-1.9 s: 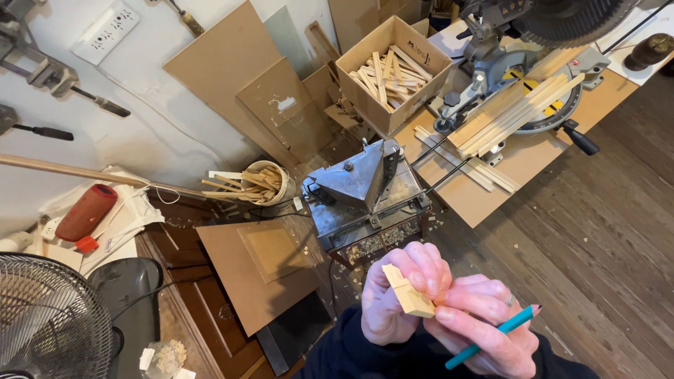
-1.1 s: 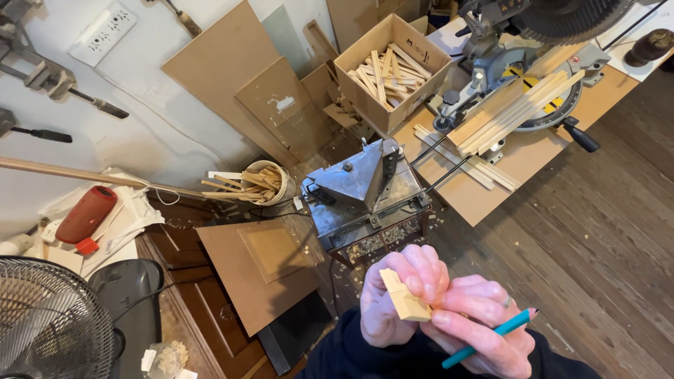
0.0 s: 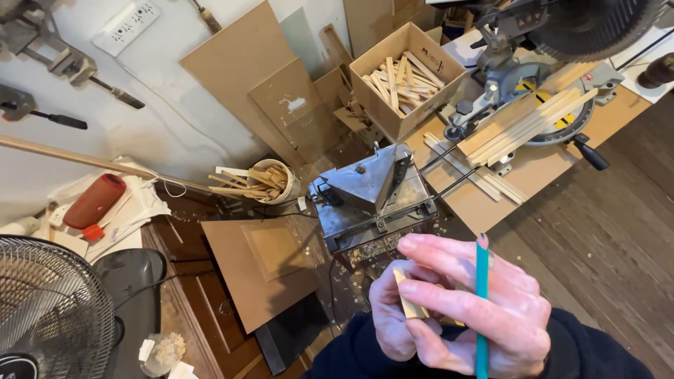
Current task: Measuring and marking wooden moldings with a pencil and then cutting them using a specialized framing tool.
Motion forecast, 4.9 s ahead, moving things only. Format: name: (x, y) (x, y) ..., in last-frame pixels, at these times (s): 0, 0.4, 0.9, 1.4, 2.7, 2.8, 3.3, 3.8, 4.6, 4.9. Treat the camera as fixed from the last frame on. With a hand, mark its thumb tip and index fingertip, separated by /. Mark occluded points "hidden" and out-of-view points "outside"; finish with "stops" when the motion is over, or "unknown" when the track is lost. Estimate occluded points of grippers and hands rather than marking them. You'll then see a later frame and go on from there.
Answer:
teal pencil: (482, 307) (493, 310) (472, 278) (475, 226) (519, 243) (550, 289) (489, 280) (482, 277) (588, 255) (608, 263)
short mitered wooden molding: (411, 298) (403, 287) (325, 246) (361, 175) (293, 231) (289, 236) (285, 243) (286, 244) (340, 216) (436, 164)
long wooden molding strip: (432, 307) (425, 292) (467, 258) (466, 215) (446, 228) (444, 227) (438, 225) (431, 227) (486, 232) (549, 231)
left hand: (433, 323)/(430, 280) (419, 320)/(421, 274) (280, 233)/(287, 207) (314, 146)/(310, 128) (389, 238)/(376, 206) (381, 236)/(369, 204) (378, 241)/(366, 202) (381, 245)/(369, 208) (434, 224)/(425, 194) (469, 186)/(476, 180)
right hand: (405, 313)/(413, 278) (411, 312)/(418, 279) (427, 270)/(435, 242) (433, 214)/(437, 196) (460, 253)/(459, 219) (505, 270)/(486, 238) (451, 263)/(456, 243) (443, 261)/(447, 244) (552, 264)/(546, 238) (573, 261)/(578, 248)

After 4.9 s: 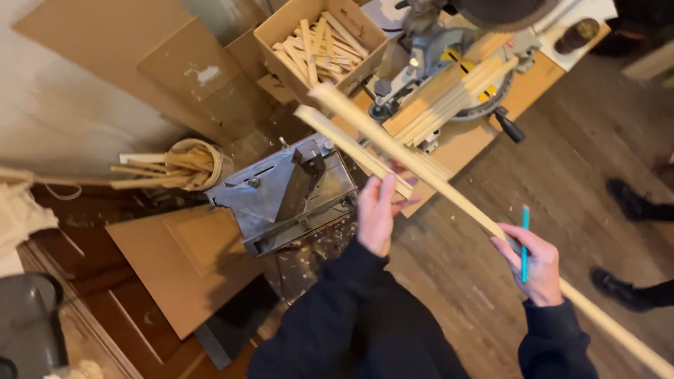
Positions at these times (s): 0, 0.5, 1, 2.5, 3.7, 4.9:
teal pencil: (524, 244) (552, 228) (414, 238) hidden (340, 179) (368, 172)
short mitered wooden molding: (355, 152) (376, 151) (356, 134) stops
long wooden molding strip: (474, 213) (483, 159) (355, 257) (384, 149) (386, 150) (406, 145)
left hand: (390, 177)/(400, 166) (400, 176)/(392, 173) (283, 294)/(278, 292) (265, 221)/(261, 211) (265, 222)/(261, 212) (261, 227)/(257, 220)
right hand: (493, 243)/(499, 230) (525, 225)/(528, 212) (395, 252)/(383, 233) (378, 195)/(379, 187) (327, 196)/(329, 182) (357, 178)/(357, 168)

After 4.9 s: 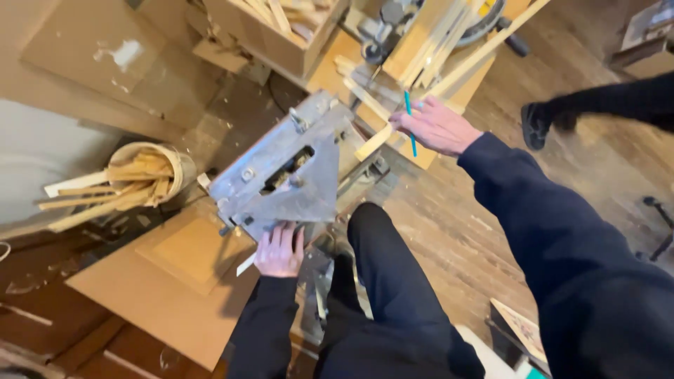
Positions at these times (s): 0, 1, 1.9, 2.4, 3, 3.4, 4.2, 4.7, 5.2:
teal pencil: (411, 123) (444, 88) (395, 128) (387, 117) (384, 130) (386, 131) (385, 136) stops
long wooden molding strip: (453, 77) (450, 55) (425, 57) (412, 60) (412, 55) (413, 53) (412, 55) stops
right hand: (400, 134)/(396, 124) (449, 88)/(430, 84) (383, 126)/(386, 127) (368, 130)/(369, 122) (375, 124)/(375, 129) (376, 121)/(376, 125) (375, 123)/(373, 131) (365, 133)/(366, 132) (371, 122)/(370, 127)

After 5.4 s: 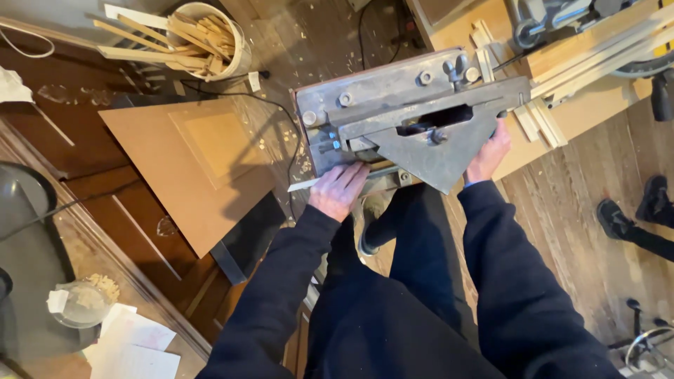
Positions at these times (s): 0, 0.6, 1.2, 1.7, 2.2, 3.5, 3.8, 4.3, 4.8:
teal pencil: (488, 136) (488, 136) hidden hidden hidden (487, 140) (493, 142) (511, 164) (578, 249)
short mitered wooden molding: (485, 65) (485, 65) (485, 65) (485, 65) (485, 65) (485, 65) (485, 65) (478, 114) (517, 203)
long wooden molding strip: (582, 68) (583, 70) (585, 65) (584, 71) (584, 71) (600, 89) (612, 98) outside outside
short cut wooden molding piece: (343, 175) (343, 176) (345, 174) (346, 177) (345, 177) (341, 184) (343, 186) (361, 264) (439, 302)
left hand: (359, 181)/(365, 165) (353, 184)/(366, 167) (356, 180)/(368, 163) (359, 184)/(369, 166) (355, 187)/(368, 167) (366, 187)/(365, 172) (357, 191)/(361, 175) (358, 269)/(360, 247) (434, 308)/(446, 284)
right hand: (477, 120)/(481, 114) (489, 120)/(479, 122) (483, 116)/(481, 111) (476, 128)/(477, 131) (476, 126)/(475, 128) (487, 122)/(478, 125) (485, 123)/(484, 126) (499, 150)/(498, 148) (560, 238)/(564, 228)

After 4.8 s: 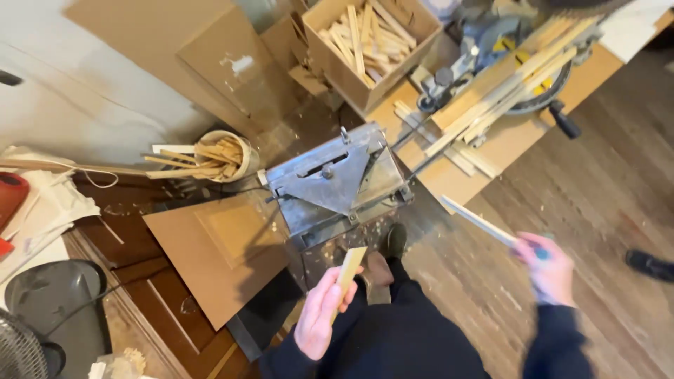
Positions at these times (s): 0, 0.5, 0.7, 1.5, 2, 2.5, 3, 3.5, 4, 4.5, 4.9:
teal pencil: (540, 253) (621, 112) (456, 143) (410, 169) (412, 177) (579, 177) (649, 259) (599, 167) (552, 103) (538, 78) (542, 80)
short mitered wooden molding: (484, 225) (443, 168) (368, 176) (350, 168) (340, 167) (500, 221) (611, 276) (569, 176) (471, 196) (468, 206) (473, 209)
long wooden molding strip: (508, 88) (508, 88) (508, 88) (508, 88) (508, 88) (508, 88) (508, 88) (508, 88) (548, 83) (531, 90) (533, 91)
short cut wooden molding piece: (344, 282) (335, 187) (338, 169) (341, 170) (337, 180) (463, 223) (380, 38) (399, 42) stops
left hand: (339, 286)/(357, 273) (344, 212)/(342, 170) (341, 199)/(341, 156) (341, 193)/(338, 161) (359, 211)/(347, 176) (468, 233)/(468, 202) (384, 40)/(355, 44) (577, 199)/(552, 163) (476, 213)/(472, 204) (468, 218)/(465, 211) (468, 221)/(470, 214)
right hand: (519, 245)/(522, 237) (503, 141)/(521, 64) (382, 175)/(367, 106) (348, 190)/(338, 145) (335, 188)/(336, 144) (527, 170)/(527, 147) (619, 254)/(609, 243) (570, 164)/(565, 155) (541, 111)/(536, 101) (540, 88)/(527, 81) (536, 91)/(533, 84)

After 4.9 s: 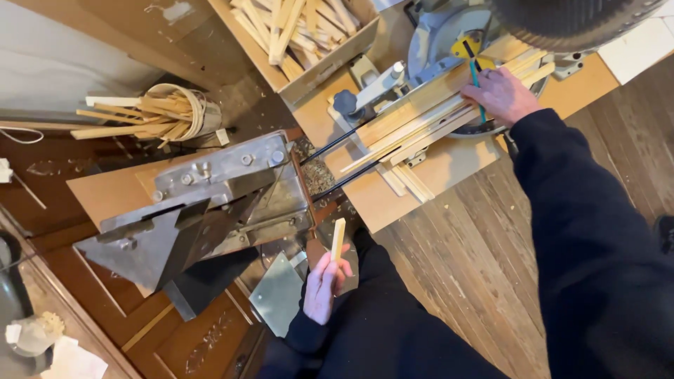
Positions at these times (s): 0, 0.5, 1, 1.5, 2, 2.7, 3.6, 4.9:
teal pencil: (477, 89) (546, 136) (449, 330) (382, 375) outside outside outside outside
short mitered wooden molding: (336, 251) (312, 288) outside outside outside outside outside outside
long wooden molding strip: (442, 114) (423, 157) (392, 318) (327, 347) outside outside outside outside
left hand: (332, 261)/(346, 247) (315, 286)/(326, 269) outside/(174, 343) outside outside outside outside outside
right hand: (467, 102)/(466, 93) (529, 139)/(512, 124) (421, 320)/(413, 300) (357, 371)/(355, 339) outside/(349, 361) outside outside outside

